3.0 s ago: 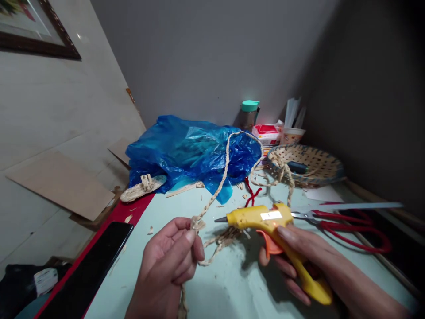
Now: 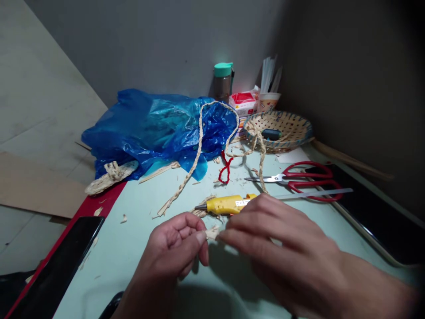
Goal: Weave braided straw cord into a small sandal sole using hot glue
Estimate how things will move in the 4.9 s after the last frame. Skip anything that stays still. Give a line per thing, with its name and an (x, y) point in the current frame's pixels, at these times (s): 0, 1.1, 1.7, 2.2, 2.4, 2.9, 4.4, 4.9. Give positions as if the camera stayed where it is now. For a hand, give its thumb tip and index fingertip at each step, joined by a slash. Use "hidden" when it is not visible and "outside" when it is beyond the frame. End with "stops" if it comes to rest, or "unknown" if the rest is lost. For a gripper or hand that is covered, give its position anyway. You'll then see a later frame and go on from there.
short braided straw cord: (203, 239) (207, 252) (205, 257) (187, 232) (171, 245) (215, 236) (209, 235) (199, 227)
left hand: (215, 227)/(205, 236) (229, 241)/(223, 249) (225, 244)/(220, 259) (195, 216)/(203, 230) (181, 212)/(200, 230) (223, 234)/(217, 275) (215, 231)/(217, 263) unknown
right hand: (247, 245)/(228, 247) (231, 248)/(224, 228) (235, 243)/(224, 238) (238, 211)/(229, 194) (238, 203)/(233, 205) (216, 230)/(229, 249) (246, 202)/(259, 238) (224, 237)/(227, 249)

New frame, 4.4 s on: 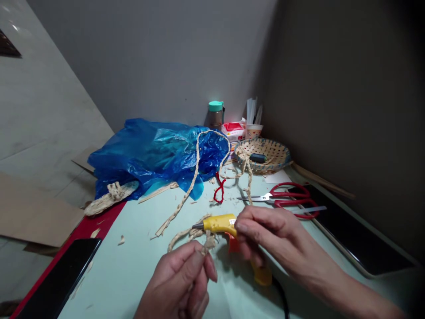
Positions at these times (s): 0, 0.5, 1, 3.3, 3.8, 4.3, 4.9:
red-handled scissors: (279, 198) (279, 198) (279, 198) (279, 184) (281, 194) (284, 211) (264, 246)
short braided straw cord: (205, 249) (197, 241) (188, 233) (196, 211) (199, 215) (201, 219) (213, 227)
right hand: (233, 218)/(246, 249) (218, 249)/(221, 262) (233, 272)/(223, 266) (288, 186)/(280, 185) unknown

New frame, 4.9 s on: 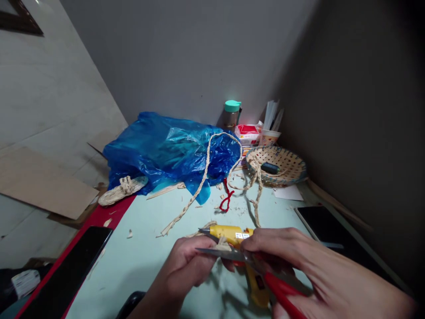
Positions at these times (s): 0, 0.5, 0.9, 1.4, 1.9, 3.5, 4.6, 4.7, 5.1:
red-handled scissors: (267, 272) (266, 270) (268, 272) (270, 263) (283, 228) (259, 262) (279, 219) (281, 216) (279, 213)
short braided straw cord: (219, 246) (220, 246) (221, 246) (215, 244) (206, 242) (229, 257) (224, 240) (228, 244) (249, 258)
left hand: (220, 250)/(235, 274) (223, 247)/(235, 274) (221, 246)/(232, 273) (216, 239)/(231, 266) (219, 240)/(228, 248) (242, 249)/(241, 261) (229, 239)/(234, 254) (229, 245)/(236, 257) (236, 260)/(245, 289)
right hand: (274, 296)/(239, 251) (274, 298)/(244, 260) (277, 274)/(249, 271) (264, 275)/(263, 283) (268, 227)/(267, 223) (249, 263)/(247, 266) unknown

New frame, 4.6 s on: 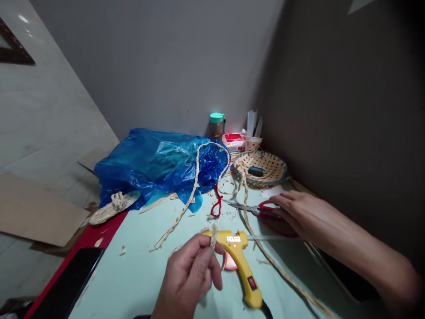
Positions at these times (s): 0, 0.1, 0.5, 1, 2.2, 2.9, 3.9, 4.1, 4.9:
short braided straw cord: (212, 243) (216, 247) (235, 257) (221, 245) (212, 221) (198, 240) (211, 241) (211, 245) (214, 238)
left hand: (215, 241)/(223, 256) (216, 246)/(225, 259) (225, 262)/(234, 289) (218, 243)/(223, 247) (190, 234)/(192, 230) (179, 252)/(185, 250) (209, 246)/(201, 245) (212, 250)/(201, 249) (213, 250)/(208, 256)

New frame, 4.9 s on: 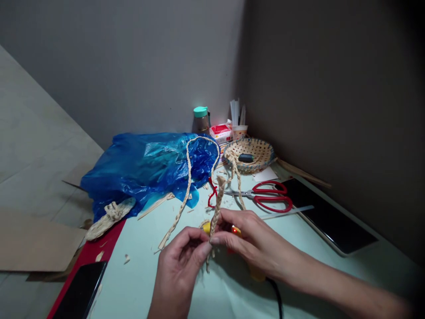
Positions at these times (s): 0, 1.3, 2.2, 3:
short braided straw cord: (213, 227) (213, 230) (220, 224) (211, 243)
left hand: (213, 238)/(210, 245) (204, 245)/(213, 256) (221, 260)/(231, 233) (210, 238)/(207, 229)
right hand: (211, 237)/(219, 243) (211, 243)/(216, 247) (212, 226)/(221, 230) (203, 256)/(215, 254)

